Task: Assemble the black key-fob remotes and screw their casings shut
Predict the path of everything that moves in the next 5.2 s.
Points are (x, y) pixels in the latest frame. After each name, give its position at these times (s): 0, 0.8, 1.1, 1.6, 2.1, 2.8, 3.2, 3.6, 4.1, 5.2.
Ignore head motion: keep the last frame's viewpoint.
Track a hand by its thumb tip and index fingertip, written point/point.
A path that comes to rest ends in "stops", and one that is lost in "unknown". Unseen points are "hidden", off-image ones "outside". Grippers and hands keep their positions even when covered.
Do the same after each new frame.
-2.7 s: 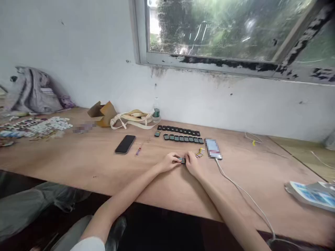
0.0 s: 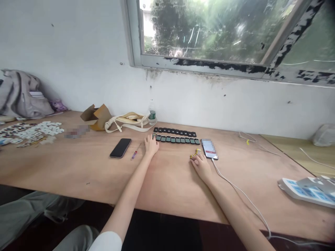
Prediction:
black key-fob remote: (153, 136) (164, 148) (177, 159) (178, 160) (177, 159) (169, 148) (153, 137) stops
left hand: (156, 141)/(157, 137) (165, 151)/(166, 151) (176, 163)/(176, 164) (176, 163)/(176, 165) (175, 163)/(176, 165) (167, 153)/(169, 153) (154, 139)/(155, 139) (155, 136)/(156, 139) (156, 140)/(158, 137) (158, 154)/(159, 148)
right hand: (192, 159)/(191, 159) (192, 160)/(189, 161) (186, 157)/(183, 160) (182, 155)/(181, 160) (181, 157)/(181, 158) (188, 161)/(188, 161) (192, 163)/(191, 164) (192, 161)/(191, 163) (193, 159)/(191, 159) (194, 158)/(190, 157)

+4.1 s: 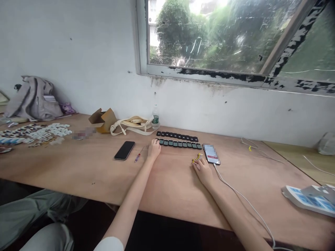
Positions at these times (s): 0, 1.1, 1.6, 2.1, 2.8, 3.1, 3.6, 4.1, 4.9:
left hand: (159, 144)/(161, 141) (160, 158)/(161, 152) (157, 158)/(159, 155) (159, 156)/(161, 154) (161, 153)/(160, 147) (161, 152)/(160, 146) (161, 152)/(160, 146) (161, 152)/(160, 146) (159, 147)/(159, 143)
right hand: (195, 163)/(193, 164) (196, 163)/(192, 162) (191, 165)/(187, 164) (189, 166)/(186, 167) (191, 163)/(191, 162) (193, 162)/(193, 161) (193, 162)/(192, 161) (194, 161)/(193, 162) (196, 161)/(195, 164)

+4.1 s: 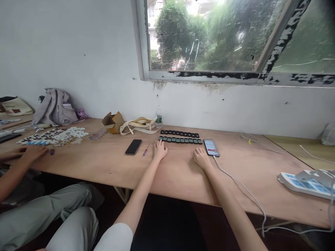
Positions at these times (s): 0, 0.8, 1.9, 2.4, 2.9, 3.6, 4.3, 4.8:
black key-fob remote: (161, 139) (160, 138) (179, 154) stops
small yellow battery: hidden hidden (195, 154) (187, 155) (183, 153) stops
left hand: (165, 147)/(164, 142) (163, 143)/(163, 140) (178, 158)/(180, 156) (179, 157)/(180, 156) (179, 157)/(180, 155) (178, 158)/(179, 157) stops
right hand: (195, 154)/(194, 155) (197, 153)/(196, 156) (196, 155)/(197, 157) (189, 156)/(189, 158) (184, 152)/(182, 153) stops

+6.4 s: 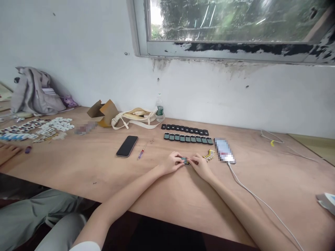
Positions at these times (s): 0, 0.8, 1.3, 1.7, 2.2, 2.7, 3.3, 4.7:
black key-fob remote: (185, 160) (185, 160) (185, 160) (180, 152) (162, 134) (161, 134) hidden hidden
left hand: (184, 164)/(184, 164) (184, 164)/(183, 164) (183, 164)/(182, 163) (178, 156)/(179, 157) (162, 135)/(164, 136) (163, 135)/(164, 135) (167, 139)/(169, 129) (167, 144)/(171, 133)
right hand: (188, 159)/(189, 165) (194, 161)/(187, 162) (195, 162)/(187, 162) (196, 162)/(189, 158) (195, 162)/(188, 160) (194, 162)/(189, 162) (194, 162)/(188, 162) (193, 162)/(190, 167)

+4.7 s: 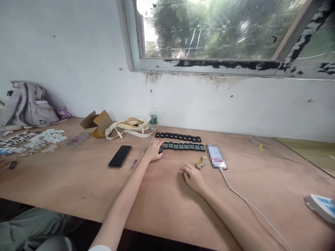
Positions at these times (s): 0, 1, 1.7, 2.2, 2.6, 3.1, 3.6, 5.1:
black key-fob remote: (160, 149) (181, 181) (185, 182) (186, 182) (186, 179) (185, 178) (185, 178) (159, 145)
small yellow battery: hidden (198, 166) (197, 165) (195, 165) (188, 172) (189, 176) (189, 178) hidden
left hand: (161, 152)/(165, 141) (184, 197)/(189, 168) (185, 192)/(191, 173) (184, 186)/(184, 184) (183, 183)/(185, 181) (183, 183)/(185, 181) (184, 182)/(184, 182) (162, 145)/(160, 145)
right hand: (185, 170)/(183, 175) (199, 168)/(199, 168) (197, 167)/(198, 169) (195, 167)/(196, 168) (191, 169)/(188, 169) (189, 172)/(189, 174) (188, 173)/(189, 179) (192, 174)/(188, 171)

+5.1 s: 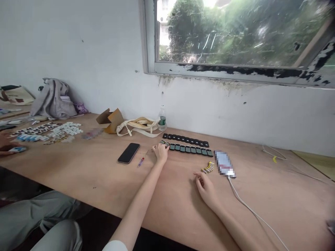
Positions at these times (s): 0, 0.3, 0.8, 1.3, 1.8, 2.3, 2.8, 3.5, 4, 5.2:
black key-fob remote: (172, 146) (171, 146) (169, 157) (187, 180) (188, 180) (188, 181) (188, 181) (179, 165) (171, 149) (172, 145)
black key-fob remote: (177, 148) (177, 148) (177, 148) (177, 148) (177, 148) (177, 148) (177, 148) (177, 148) (177, 148) (177, 167)
small yellow battery: hidden hidden hidden (204, 170) (194, 174) (190, 179) hidden hidden hidden hidden
left hand: (168, 146)/(167, 146) (173, 146)/(172, 144) (171, 161)/(171, 160) (184, 185)/(186, 185) (185, 185)/(189, 186) (185, 185)/(188, 186) (185, 185)/(187, 186) (178, 170)/(180, 171) (171, 157)/(173, 151) (177, 173)/(177, 170)
right hand: (197, 178)/(193, 175) (197, 179)/(193, 175) (204, 174)/(201, 173) (204, 171)/(204, 173) (196, 175)/(195, 177) (191, 177)/(188, 178) (190, 179)/(186, 179) (196, 177)/(190, 180) (193, 179)/(189, 183) (208, 169)/(208, 170)

